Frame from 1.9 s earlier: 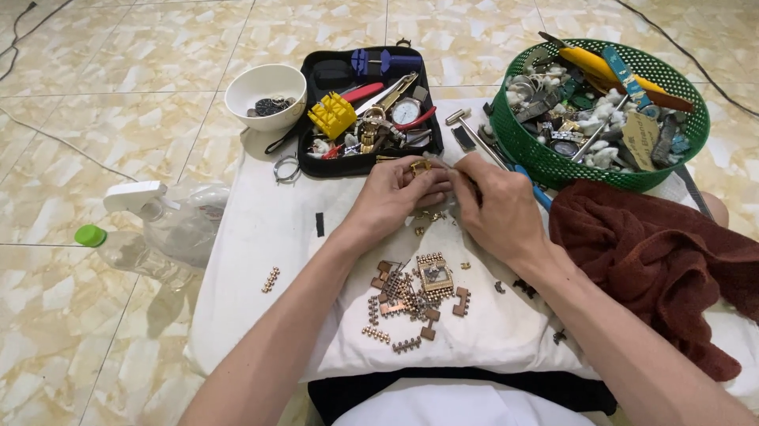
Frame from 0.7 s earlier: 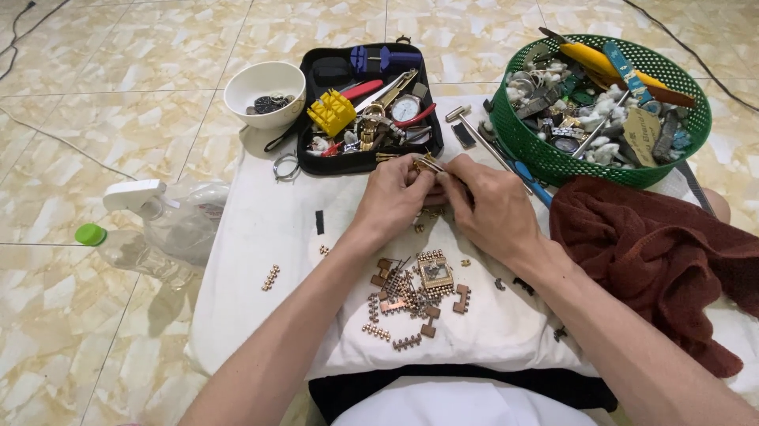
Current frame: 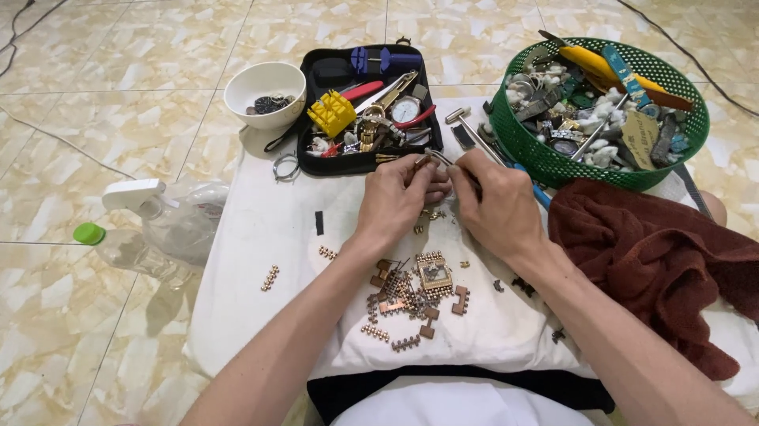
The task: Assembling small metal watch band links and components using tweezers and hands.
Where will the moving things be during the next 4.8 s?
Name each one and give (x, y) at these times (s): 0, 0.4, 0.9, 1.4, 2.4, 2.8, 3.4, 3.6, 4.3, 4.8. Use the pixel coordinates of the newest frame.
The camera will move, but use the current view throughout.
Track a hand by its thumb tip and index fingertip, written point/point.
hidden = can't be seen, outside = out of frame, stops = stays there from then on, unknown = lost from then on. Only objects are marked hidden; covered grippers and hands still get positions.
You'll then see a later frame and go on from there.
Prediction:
metal tweezers: (449, 164) (440, 177) (446, 166) (445, 169) (453, 162) (452, 166) (453, 167) (451, 166) stops
left hand: (433, 167)/(447, 165) (428, 171)/(443, 167) (433, 170)/(447, 165) (439, 175)/(447, 173) (430, 167)/(441, 176) (429, 166)/(439, 179) (432, 167)/(432, 194) (432, 166)/(430, 193) (436, 170)/(435, 192) (435, 167)/(437, 169)
right hand: (454, 169)/(457, 175) (447, 179)/(446, 187) (453, 171)/(453, 176) stops

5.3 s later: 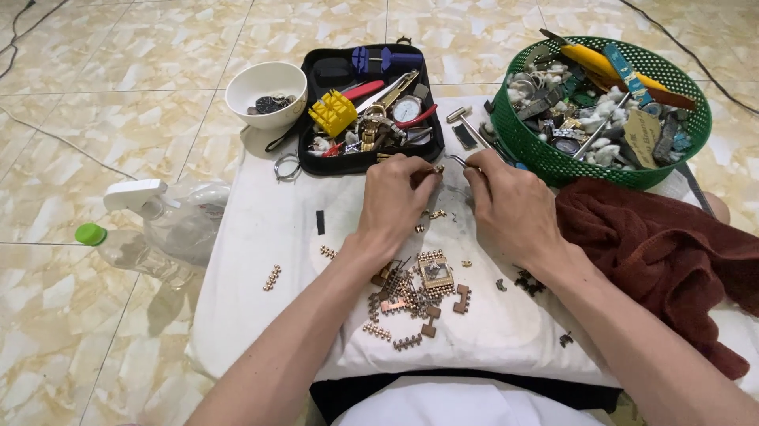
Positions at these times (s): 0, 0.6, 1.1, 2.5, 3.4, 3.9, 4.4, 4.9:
metal tweezers: (463, 163) (454, 175) stops
left hand: (433, 177)/(435, 173) (434, 178)/(432, 179) (433, 179)/(429, 181) stops
right hand: (474, 174)/(471, 172) (464, 181)/(465, 185) (463, 180)/(464, 184) (463, 182)/(465, 189) (459, 180)/(462, 185) (464, 181)/(465, 184) (461, 178)/(462, 179) (465, 183)/(469, 192)

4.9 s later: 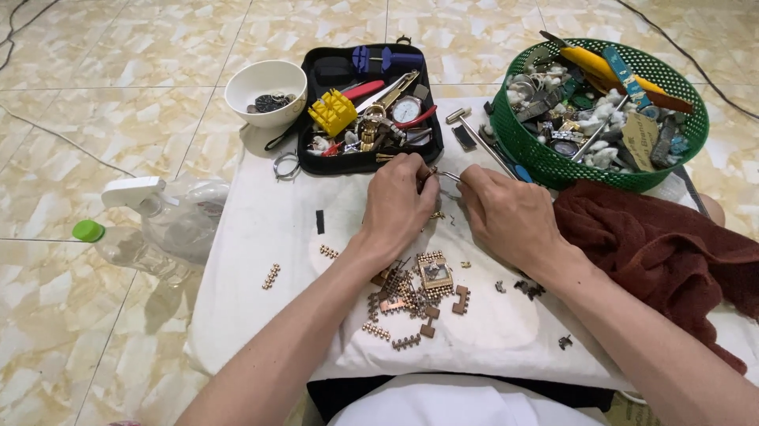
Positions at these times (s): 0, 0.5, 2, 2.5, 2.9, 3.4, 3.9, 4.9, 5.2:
right hand: (466, 183)/(470, 193) (461, 168)/(466, 173) (457, 176)/(460, 186) (454, 177)/(456, 187) (460, 178)/(461, 187) (462, 181)/(463, 189) (460, 179)/(459, 188) stops

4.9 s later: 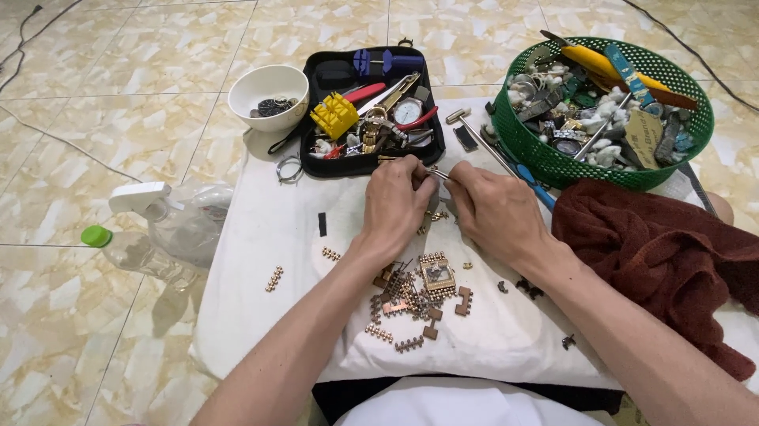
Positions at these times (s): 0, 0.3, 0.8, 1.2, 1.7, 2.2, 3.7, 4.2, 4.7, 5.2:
metal tweezers: (446, 176) (446, 176) (446, 175) (451, 169) (460, 161) (456, 169) (457, 168) (454, 170) (458, 167) (455, 174)
right hand: (455, 182)/(454, 190) (457, 179)/(454, 188) (459, 177)/(456, 187) (461, 175)/(464, 182) (467, 170)/(471, 172) (461, 175)/(468, 178) (464, 174)/(470, 179) (462, 176)/(467, 181) (467, 172)/(472, 177) (465, 179)/(470, 186)

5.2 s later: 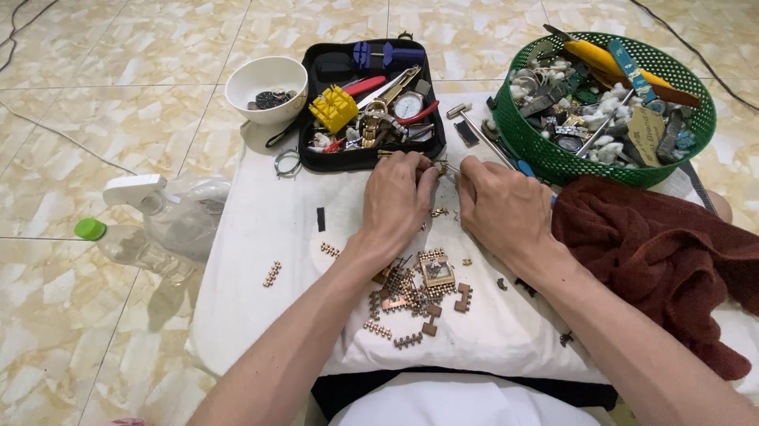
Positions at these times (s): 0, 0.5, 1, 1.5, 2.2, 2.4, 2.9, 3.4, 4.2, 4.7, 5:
left hand: (433, 172)/(429, 172) (434, 171)/(428, 174) (434, 173)/(428, 178) (433, 174)/(429, 179) (430, 175)/(429, 181) (431, 175)/(429, 182) (432, 176)/(447, 160) stops

